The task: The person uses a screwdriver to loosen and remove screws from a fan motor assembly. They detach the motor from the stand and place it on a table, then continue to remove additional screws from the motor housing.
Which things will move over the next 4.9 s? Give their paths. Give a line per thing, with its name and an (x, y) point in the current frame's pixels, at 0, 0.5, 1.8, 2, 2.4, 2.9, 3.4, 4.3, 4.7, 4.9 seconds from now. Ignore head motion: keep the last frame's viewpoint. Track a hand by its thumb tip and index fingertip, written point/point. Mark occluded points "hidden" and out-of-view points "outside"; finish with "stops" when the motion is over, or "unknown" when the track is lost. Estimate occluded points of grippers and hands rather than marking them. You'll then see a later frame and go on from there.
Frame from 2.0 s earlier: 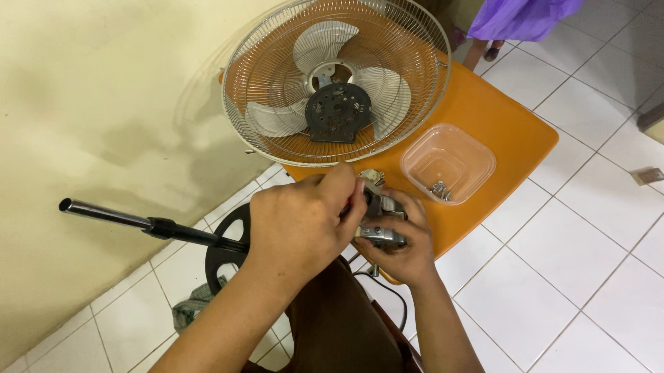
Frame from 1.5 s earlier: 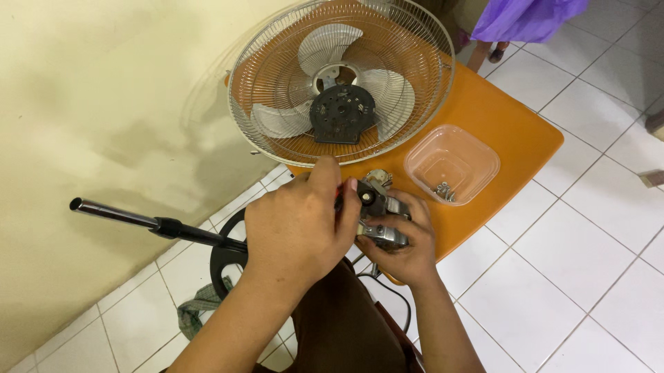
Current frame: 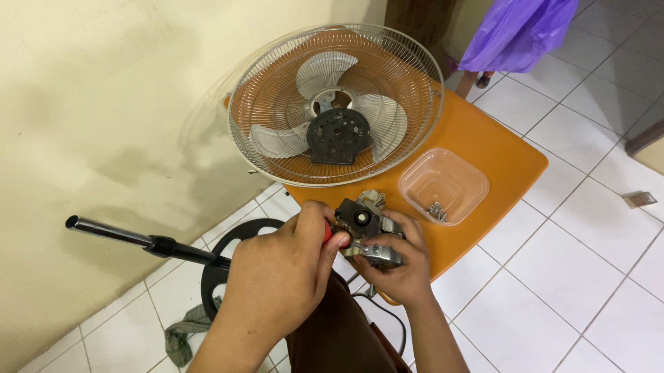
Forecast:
red and black screwdriver: (329, 233) (344, 234) (349, 236) (351, 236) (345, 236) (338, 235) (340, 234) (332, 235) (336, 235) (342, 238)
left hand: (343, 240)/(321, 228) (347, 249)/(345, 216) (351, 256)/(348, 219) (352, 257)/(348, 220) (345, 250)/(338, 224) (346, 243)/(336, 221) (342, 243)/(340, 205) (347, 233)/(330, 219) (341, 236)/(336, 204) (347, 239)/(342, 198)

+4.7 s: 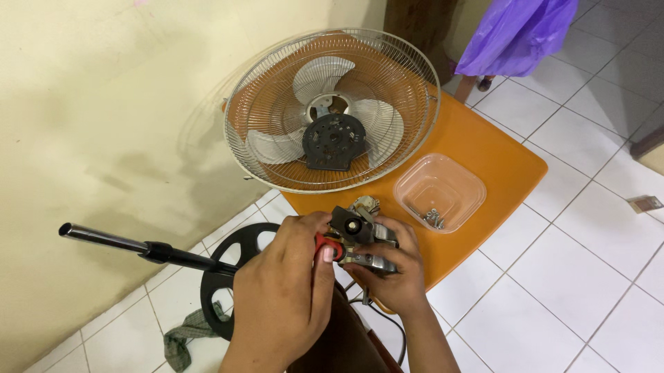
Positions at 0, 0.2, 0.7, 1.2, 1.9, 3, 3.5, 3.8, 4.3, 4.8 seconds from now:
left hand: (330, 247)/(326, 214) (338, 249)/(332, 208) (339, 256)/(328, 215) (349, 256)/(330, 228) (338, 251)/(334, 216) (337, 249)/(326, 219) (318, 267)/(320, 201) (330, 257)/(312, 196) (332, 255)/(326, 228) (333, 255)/(328, 224)

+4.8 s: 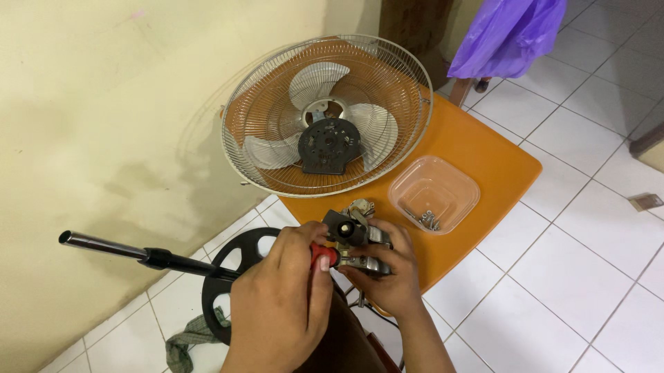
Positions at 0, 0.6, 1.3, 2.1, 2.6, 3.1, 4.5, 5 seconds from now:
red and black screwdriver: (322, 255) (311, 256) (321, 251) (319, 245) (316, 249) (326, 255) (318, 250) (338, 259)
left hand: (327, 256)/(321, 226) (306, 259)/(303, 227) (314, 251)/(313, 207) (316, 249)/(312, 211) (330, 247)/(313, 233) (333, 269)/(332, 228) (335, 253)/(318, 226) (340, 269)/(342, 220)

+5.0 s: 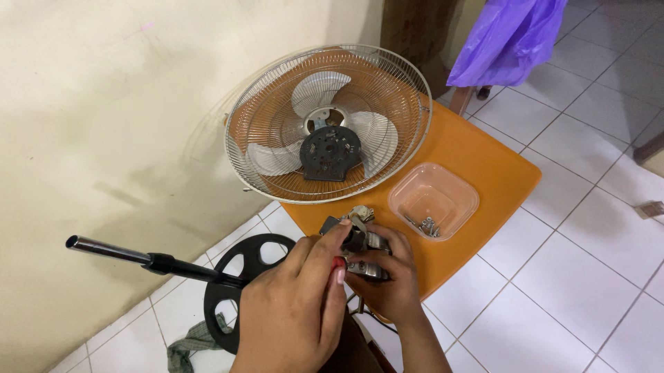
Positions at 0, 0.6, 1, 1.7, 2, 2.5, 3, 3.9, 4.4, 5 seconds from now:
red and black screwdriver: (337, 263) (325, 265) (323, 257) (324, 257) (321, 250) (314, 252) (319, 250) (320, 254) (338, 256) (319, 258)
left hand: (340, 273)/(341, 224) (328, 270)/(319, 242) (336, 263)/(326, 238) (326, 269)/(319, 228) (320, 263)/(312, 216) (332, 252)/(310, 239) (337, 249)/(323, 223) (345, 252)/(321, 236) (342, 260)/(346, 218) (315, 258)/(318, 240)

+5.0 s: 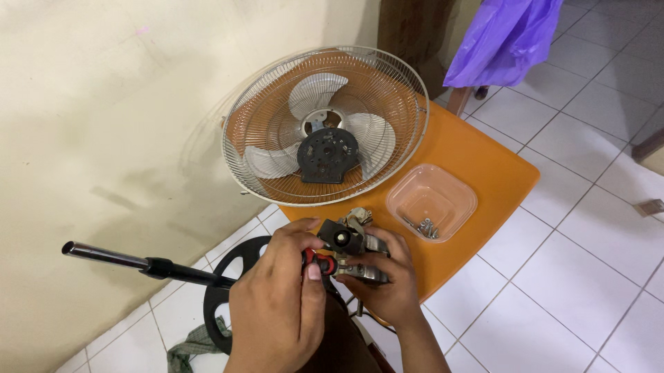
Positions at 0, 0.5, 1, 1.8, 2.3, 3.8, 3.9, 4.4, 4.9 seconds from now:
red and black screwdriver: (316, 261) (310, 260) (320, 258) (322, 263) (318, 270) (315, 272) (310, 275) (321, 269) (315, 273)
left hand: (313, 261)/(315, 243) (334, 256)/(315, 242) (328, 261)/(320, 229) (338, 268)/(327, 238) (321, 272)/(315, 234) (333, 278)/(309, 254) (333, 273)/(303, 255) (323, 275)/(319, 240) (318, 281)/(311, 251)

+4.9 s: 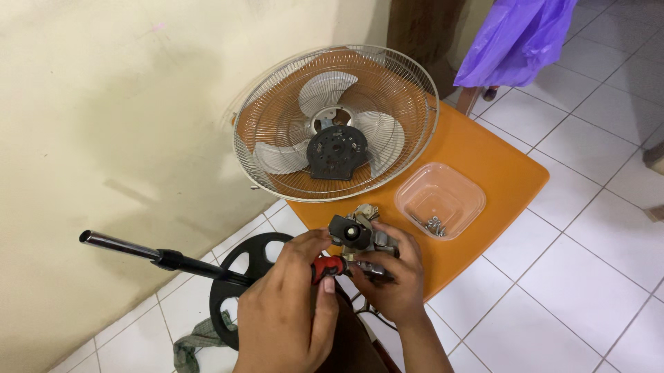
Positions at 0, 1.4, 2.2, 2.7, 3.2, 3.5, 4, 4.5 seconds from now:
red and black screwdriver: (325, 266) (323, 266) (319, 268) (315, 265) (316, 263) (317, 265) (313, 262) (310, 269)
left hand: (327, 275)/(321, 245) (329, 274)/(319, 252) (332, 266)/(311, 251) (320, 270)/(304, 246) (333, 261)/(306, 234) (320, 275)/(312, 234) (325, 267)/(304, 240) (318, 275)/(304, 237)

